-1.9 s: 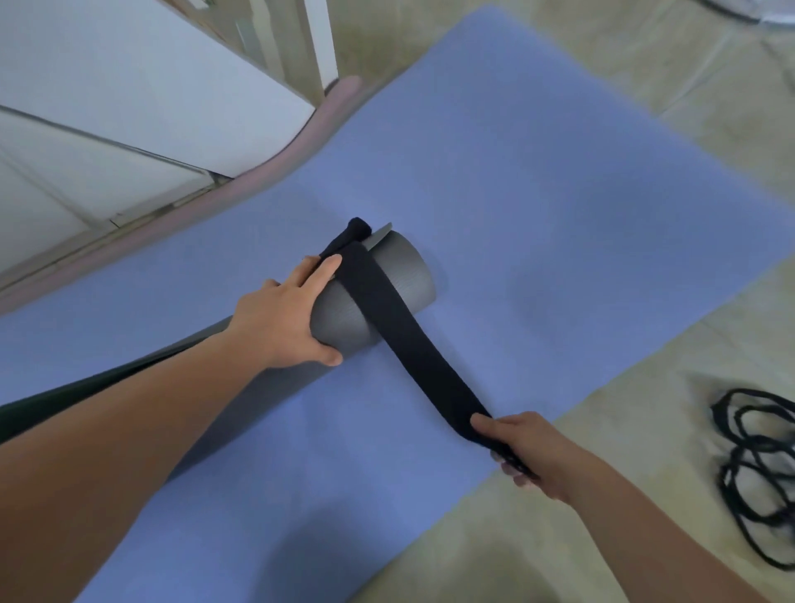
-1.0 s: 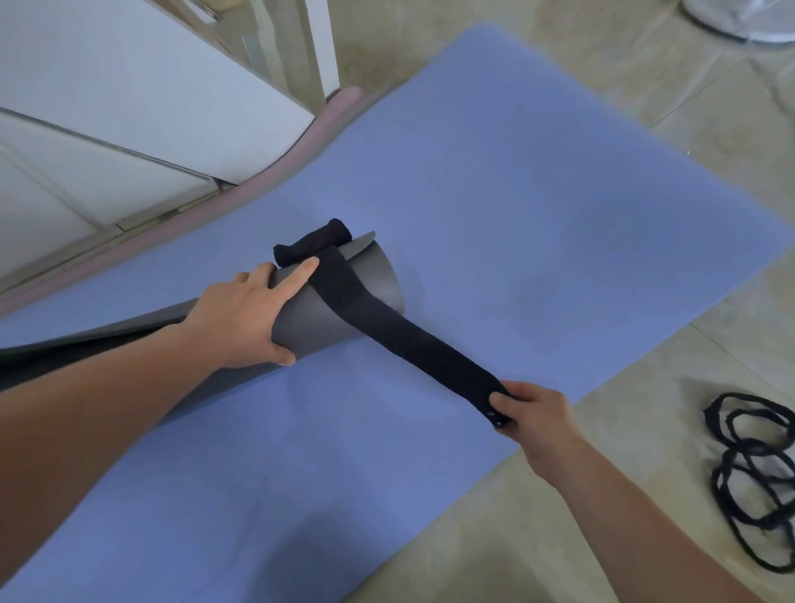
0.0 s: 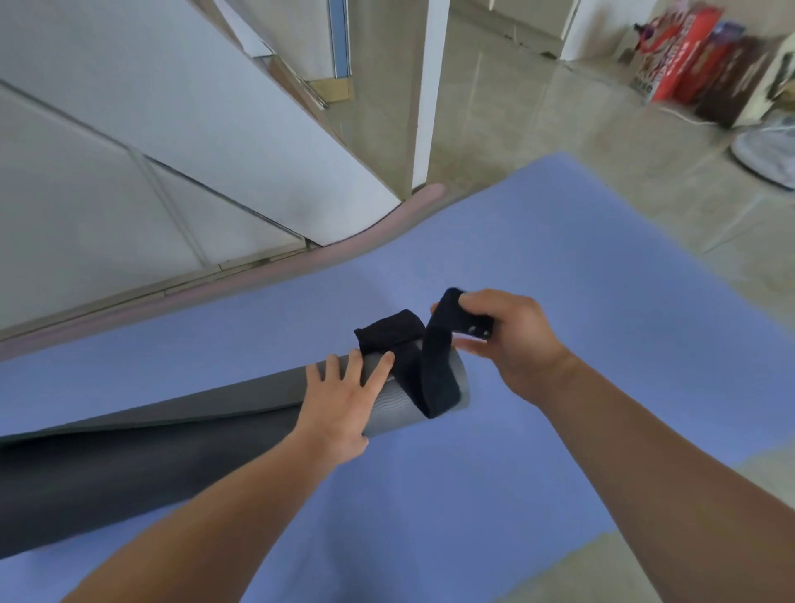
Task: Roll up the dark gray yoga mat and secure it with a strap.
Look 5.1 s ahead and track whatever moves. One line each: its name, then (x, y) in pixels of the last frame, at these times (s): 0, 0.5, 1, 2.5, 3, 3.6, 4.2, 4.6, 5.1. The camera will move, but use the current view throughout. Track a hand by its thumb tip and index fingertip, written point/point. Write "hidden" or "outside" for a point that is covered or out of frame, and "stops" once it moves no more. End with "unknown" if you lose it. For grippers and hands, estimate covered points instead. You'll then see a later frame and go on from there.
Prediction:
dark gray yoga mat: (217, 435) (213, 430) (208, 440) (350, 429) (503, 449) (458, 414) (456, 459) (458, 464) (393, 429)
black strap: (425, 379) (426, 375) (396, 345) (440, 496) (491, 542) (556, 519) (567, 521) (558, 525) (452, 355)
left hand: (363, 430)/(384, 347) (364, 439)/(388, 347) (360, 437)/(379, 344) (427, 416)/(437, 327) (587, 444)/(600, 343) (599, 469)/(577, 370) (487, 393)/(470, 403) (458, 375)/(452, 372) (426, 357)/(425, 351)
right hand: (455, 301)/(450, 316) (529, 359)/(549, 357) (413, 355)/(418, 354) (495, 578)/(513, 563) outside outside/(667, 577) (567, 489)/(572, 386) (575, 519)/(574, 405) (476, 459)/(473, 379)

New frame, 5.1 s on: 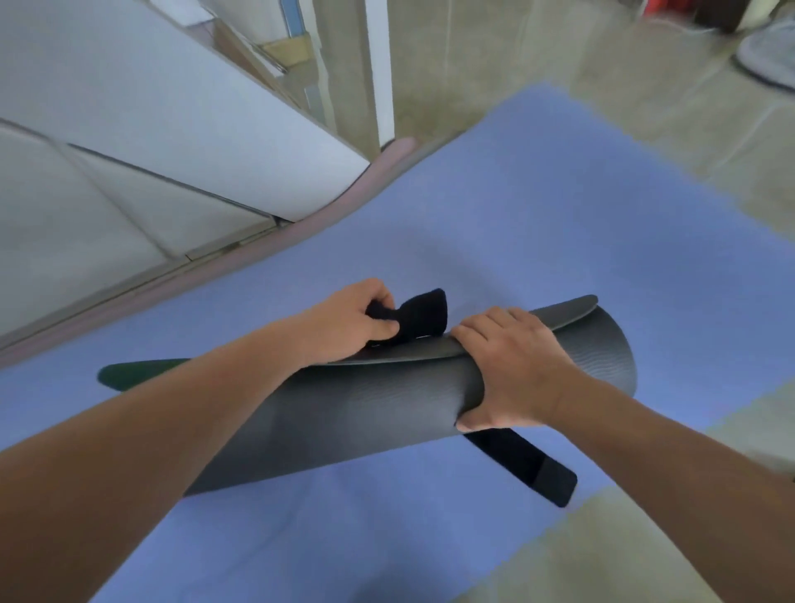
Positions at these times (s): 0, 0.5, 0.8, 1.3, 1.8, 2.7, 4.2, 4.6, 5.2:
dark gray yoga mat: (366, 404) (273, 404) (285, 401) (281, 401) (289, 393) (254, 423) (271, 437) stops
black strap: (422, 317) (444, 420) (439, 412) (407, 439) (353, 456) (355, 374) (372, 390) (375, 398) (375, 381)
left hand: (395, 323)/(391, 316) (387, 419)/(362, 321) (380, 398)/(360, 312) (375, 421)/(355, 314) (362, 370)/(334, 293) (318, 340)/(326, 357) (365, 374)/(366, 378) (371, 377)/(365, 385) (369, 389)/(361, 385)
right hand: (456, 426)/(450, 341) (412, 387)/(417, 318) (487, 441)/(504, 422) (403, 499)/(401, 476) (366, 570)/(359, 573) (350, 352)/(349, 360) (355, 362)/(369, 377) (364, 373)/(361, 376) (386, 366)/(359, 353)

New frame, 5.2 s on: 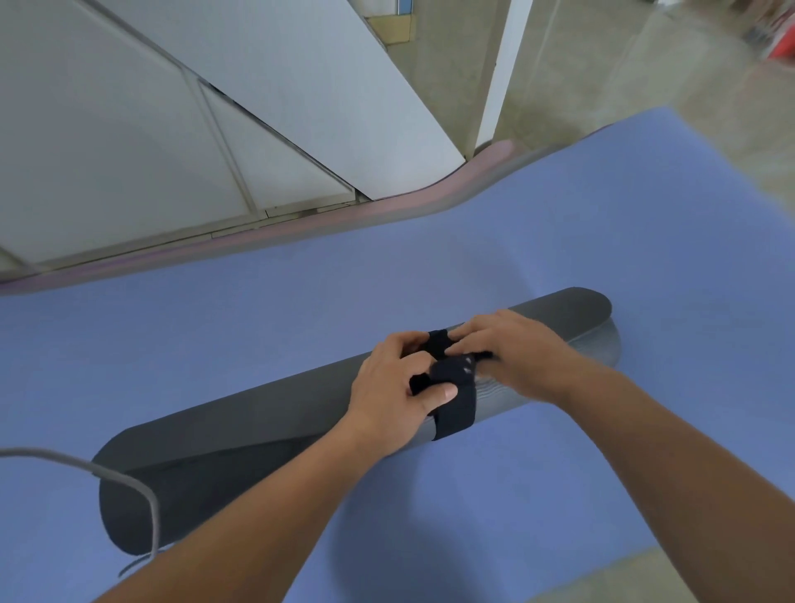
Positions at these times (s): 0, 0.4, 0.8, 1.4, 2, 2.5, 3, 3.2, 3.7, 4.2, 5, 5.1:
dark gray yoga mat: (342, 408) (338, 409) (342, 416) (339, 420) (331, 421) (343, 429) (359, 419) (366, 416) (360, 411) (358, 413) (365, 404) (369, 413)
black strap: (455, 379) (444, 346) (450, 354) (443, 330) (454, 360) (441, 353) (438, 383) (440, 384) (441, 383) (438, 362) (445, 395) (443, 401)
left hand: (450, 386)/(441, 380) (442, 359)/(427, 365) (447, 372)/(429, 384) (444, 373)/(437, 371) (443, 426)/(430, 365) (440, 429)/(422, 369) (434, 399)/(412, 354) (426, 388)/(409, 334) (420, 366)/(419, 322) (427, 341)/(425, 335) (473, 361)/(429, 314) (478, 379)/(433, 316)
right hand: (468, 367)/(441, 347) (449, 297)/(465, 313) (433, 309)/(443, 304) (443, 276)/(457, 282) (462, 295)/(486, 309) (444, 285)/(468, 296) (440, 427)/(468, 418) (452, 445)/(457, 432) (466, 433)/(459, 409) (451, 461)/(436, 384) (494, 422)/(493, 422) (496, 402)/(491, 421)

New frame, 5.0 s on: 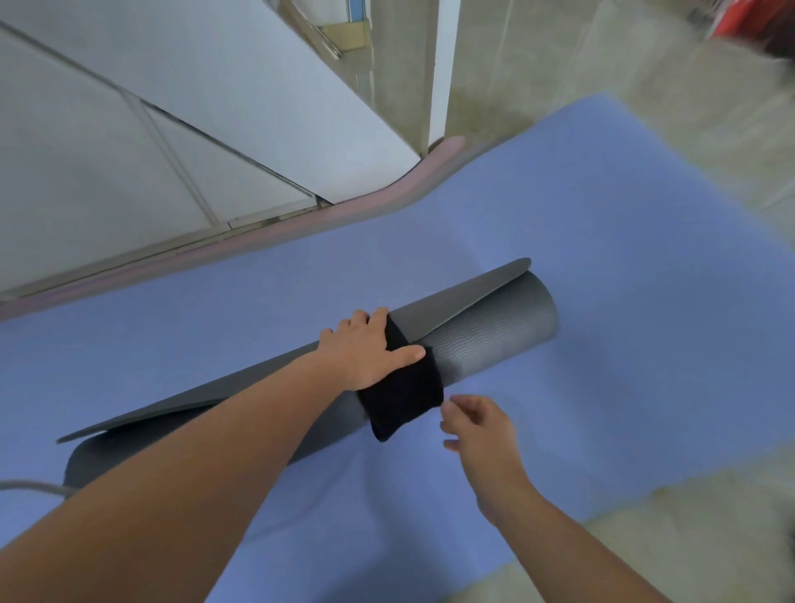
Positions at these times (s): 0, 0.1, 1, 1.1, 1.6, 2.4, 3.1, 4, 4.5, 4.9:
dark gray yoga mat: (323, 398) (325, 405) (284, 289) (200, 280) outside outside hidden hidden hidden outside
black strap: (400, 383) (398, 387) (197, 380) (58, 410) outside outside hidden hidden hidden hidden
left hand: (422, 348)/(382, 308) (427, 364)/(386, 309) outside unknown
right hand: (444, 404)/(445, 403) (445, 385)/(442, 403) outside/(287, 52) unknown

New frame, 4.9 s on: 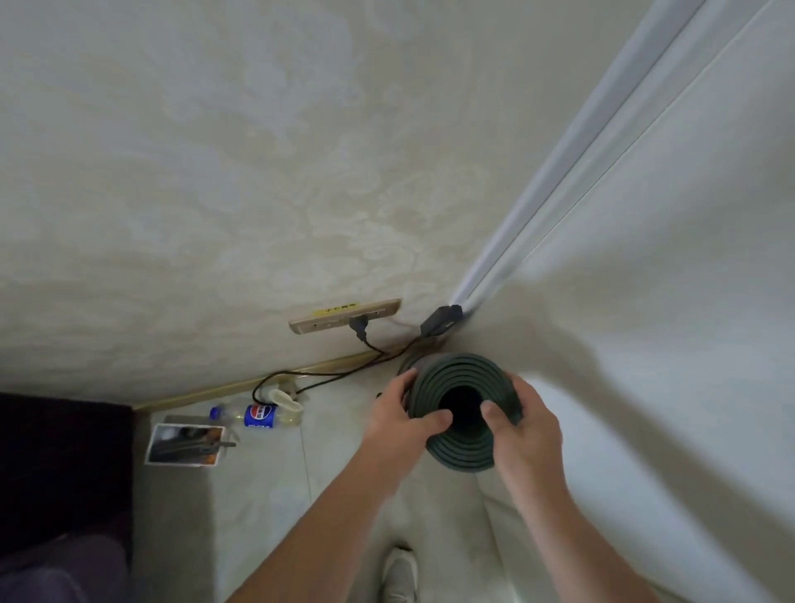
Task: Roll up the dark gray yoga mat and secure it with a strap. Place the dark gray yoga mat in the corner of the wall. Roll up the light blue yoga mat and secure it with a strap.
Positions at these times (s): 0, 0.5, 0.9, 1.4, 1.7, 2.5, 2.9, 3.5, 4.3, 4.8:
dark gray yoga mat: (461, 410) (475, 330) (477, 329) (452, 327) (452, 327) (452, 327) (452, 327) hidden hidden hidden
black strap: (404, 499) (433, 386) (435, 386) (414, 388) (414, 388) (414, 388) (414, 388) hidden hidden hidden
left hand: (453, 418)/(423, 373) (487, 309)/(468, 306) (481, 301)/(446, 302) (362, 383)/(378, 393) (238, 497)/(261, 511) unknown
right hand: (488, 406)/(492, 376) (495, 340)/(501, 292) (472, 359)/(488, 303) (483, 387)/(481, 365) (426, 513)/(423, 505) unknown

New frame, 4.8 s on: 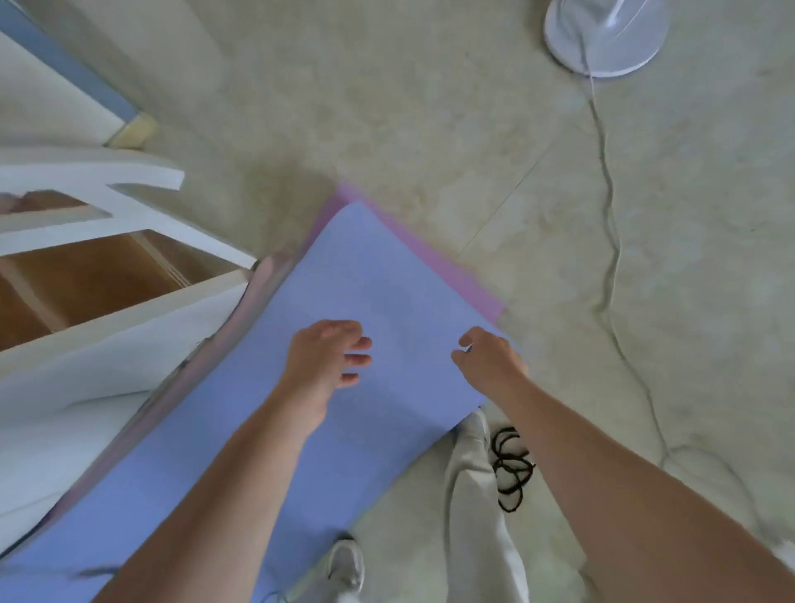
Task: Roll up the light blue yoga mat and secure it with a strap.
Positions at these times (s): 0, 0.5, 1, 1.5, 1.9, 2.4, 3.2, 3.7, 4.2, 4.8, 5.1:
light blue yoga mat: (329, 454) (399, 383) (394, 397) outside outside hidden hidden hidden hidden hidden hidden
left hand: (355, 328)/(362, 328) (422, 292)/(426, 293) (415, 300)/(418, 286) (125, 602)/(135, 528) outside unknown
right hand: (458, 348)/(462, 338) (441, 314)/(459, 290) (426, 332)/(424, 315) (276, 549)/(252, 542) outside unknown

